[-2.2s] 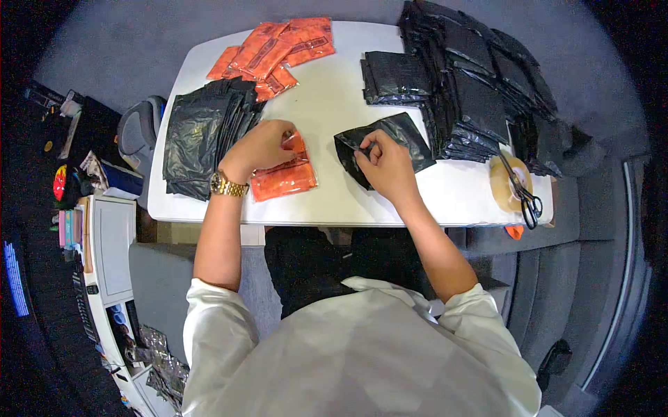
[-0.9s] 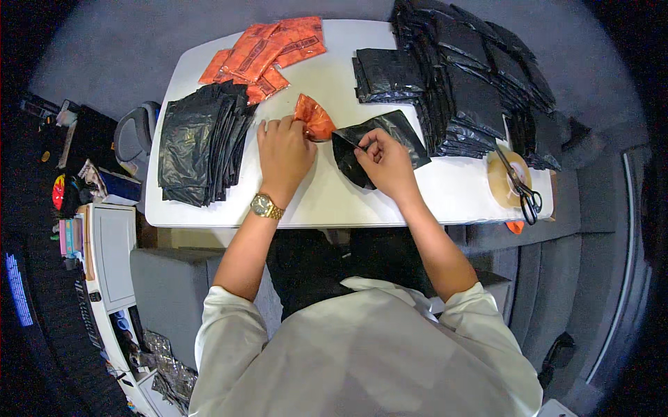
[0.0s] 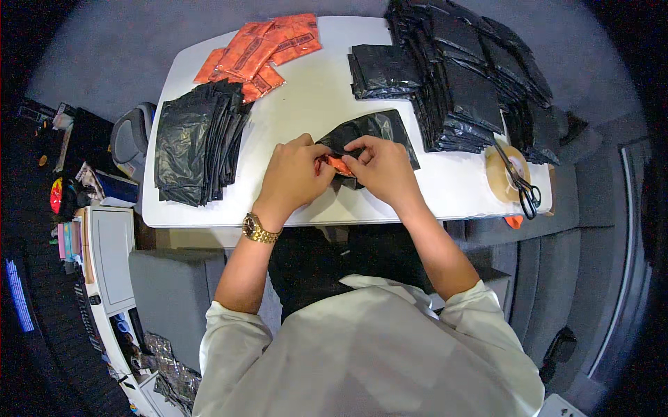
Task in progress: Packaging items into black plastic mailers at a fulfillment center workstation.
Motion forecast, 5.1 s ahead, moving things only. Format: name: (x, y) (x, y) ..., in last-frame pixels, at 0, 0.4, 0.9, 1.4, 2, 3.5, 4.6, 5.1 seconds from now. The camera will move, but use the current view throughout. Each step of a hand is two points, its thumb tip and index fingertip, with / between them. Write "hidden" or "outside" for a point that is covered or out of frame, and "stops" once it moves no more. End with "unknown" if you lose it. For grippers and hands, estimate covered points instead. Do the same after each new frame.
orange plastic packet: (337, 165) (333, 172) (324, 174) (320, 164) (322, 168) (325, 166) (332, 157) (310, 153)
black plastic mailer: (371, 139) (374, 132) (379, 132) (375, 123) (369, 126) (354, 120) (381, 124) (351, 113)
left hand: (326, 165)/(326, 154) (334, 170)/(332, 162) (323, 173)/(305, 151) (328, 158)/(330, 154) (329, 155)/(331, 147) (318, 148)/(325, 151) (336, 148)/(347, 152) (325, 143)/(337, 146)
right hand: (346, 160)/(350, 149) (342, 163)/(346, 152) (344, 155)/(346, 146) (344, 140)/(347, 137) (336, 147)/(336, 130) (335, 168)/(338, 147) (346, 141)/(347, 136) (339, 148)/(341, 141)

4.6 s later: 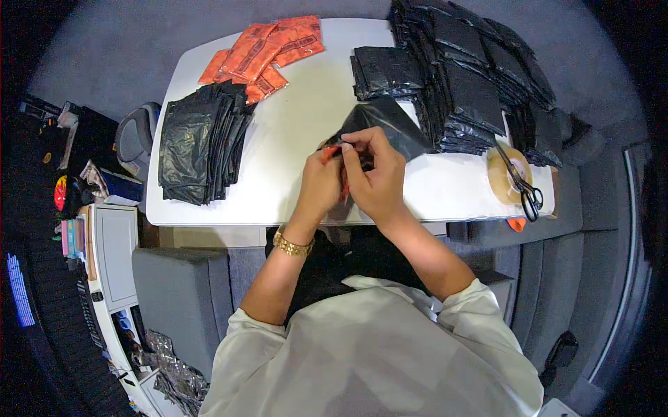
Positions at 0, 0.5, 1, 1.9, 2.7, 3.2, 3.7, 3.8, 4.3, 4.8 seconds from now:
orange plastic packet: (334, 158) (312, 154) (339, 161) (332, 142) (317, 149) (325, 152) (320, 165) (317, 163) (306, 143) (318, 146)
black plastic mailer: (382, 125) (352, 115) (350, 141) (339, 134) (337, 132) (382, 130) (328, 119) (322, 118) (325, 116) (341, 112)
left hand: (337, 149)/(349, 153) (327, 144)/(338, 147) (323, 180)/(325, 168) (293, 158)/(308, 143) (328, 162)/(327, 171) (339, 152)/(341, 160) (298, 140)/(311, 152) (301, 139)/(308, 154) (320, 144)/(316, 156) (332, 149)/(325, 154)
right hand: (347, 142)/(348, 137) (340, 149)/(342, 142) (360, 126)/(363, 117) (348, 115)/(350, 101) (335, 132)/(336, 117) (338, 146)/(338, 136) (342, 172)/(340, 149) (341, 176)/(340, 148) (331, 153)/(330, 133) (329, 142)/(330, 134)

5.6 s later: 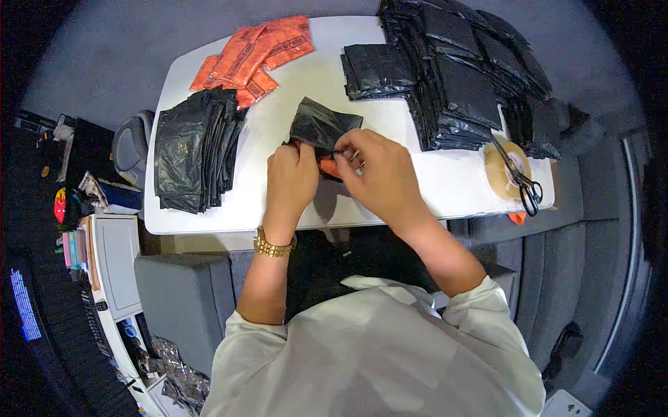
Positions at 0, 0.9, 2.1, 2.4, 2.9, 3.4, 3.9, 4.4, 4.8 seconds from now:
orange plastic packet: (327, 166) (327, 125) hidden hidden hidden hidden hidden hidden hidden
black plastic mailer: (324, 129) (332, 134) (324, 163) stops
left hand: (303, 141)/(304, 159) (301, 154)/(307, 136) (263, 103)/(273, 97) (315, 177)/(321, 141) (325, 185)/(322, 143) (324, 184)/(321, 145) (313, 175)/(312, 136) (319, 184)/(317, 145) (305, 175)/(287, 160)
right hand: (340, 160)/(343, 145) (350, 110)/(358, 112) (338, 124)/(343, 105) (340, 173)/(339, 139) (329, 174)/(334, 139) (335, 180)/(334, 146) (337, 177)/(339, 141) (326, 179)/(336, 143) (343, 188)/(348, 158)

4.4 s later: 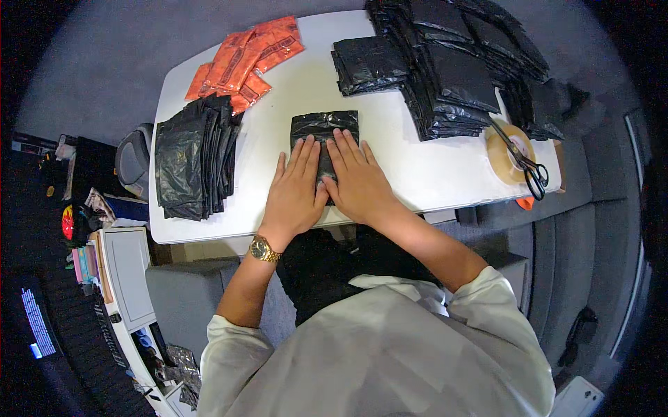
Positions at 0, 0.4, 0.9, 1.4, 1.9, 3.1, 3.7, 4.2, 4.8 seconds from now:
black plastic mailer: (325, 155) (325, 158) (278, 131) (331, 144) (326, 141) (355, 152) (356, 155) (356, 155) (329, 152)
small piece of clear tape: hidden hidden hidden hidden hidden hidden (470, 199) (380, 132) (276, 98)
left hand: (320, 182)/(314, 143) (305, 174)/(286, 161) (266, 153)/(261, 123) (326, 167)/(323, 131) (330, 174)/(320, 129) (345, 166)/(342, 158) (465, 202)/(467, 193) (374, 147)/(372, 132) (308, 134)/(277, 100)
right hand: (327, 177)/(334, 140) (343, 184)/(347, 154) (353, 175)/(343, 152) (354, 158)/(351, 126) (329, 160)/(332, 124) (395, 181)/(391, 161) (492, 169)/(484, 163) (442, 172)/(441, 163) (344, 132)/(361, 109)

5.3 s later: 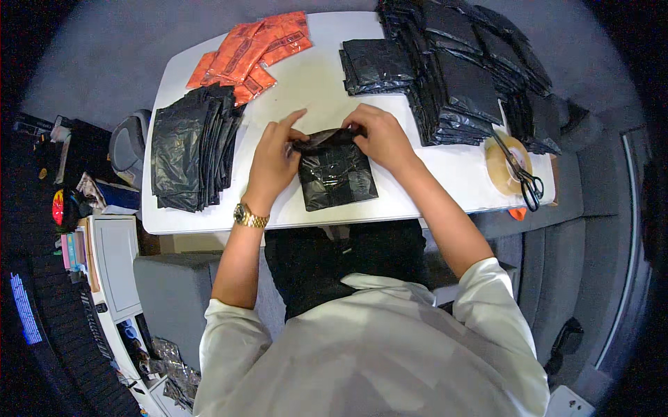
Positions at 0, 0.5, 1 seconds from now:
small piece of clear tape: (307, 109) (315, 130) (327, 115)
left hand: (292, 150)/(301, 111) (301, 163)/(311, 130) (319, 163)/(322, 121)
right hand: (357, 136)/(347, 124) (357, 155)/(343, 144) (353, 155)/(344, 147)

